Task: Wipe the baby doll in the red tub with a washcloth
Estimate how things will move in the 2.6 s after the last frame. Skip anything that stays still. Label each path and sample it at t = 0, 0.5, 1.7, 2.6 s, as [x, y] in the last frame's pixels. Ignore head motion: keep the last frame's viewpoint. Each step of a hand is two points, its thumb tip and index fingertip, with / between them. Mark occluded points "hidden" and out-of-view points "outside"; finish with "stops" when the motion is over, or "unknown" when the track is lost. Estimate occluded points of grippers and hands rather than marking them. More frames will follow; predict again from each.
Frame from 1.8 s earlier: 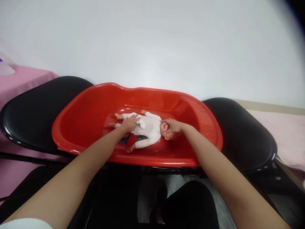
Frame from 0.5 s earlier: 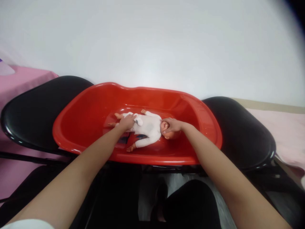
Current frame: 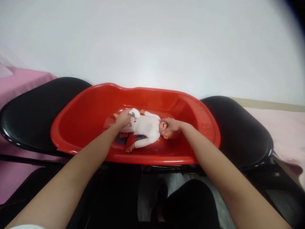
small white patterned washcloth: [133, 115] [144, 129] [134, 132] [150, 134]
left hand: [133, 114]/[135, 112] [144, 128]/[150, 123] [133, 129]/[134, 126] [150, 129]/[154, 129]

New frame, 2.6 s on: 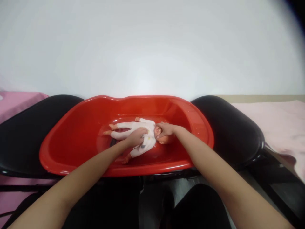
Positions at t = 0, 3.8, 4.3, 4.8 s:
small white patterned washcloth: [145, 142] hidden [144, 137] [124, 132]

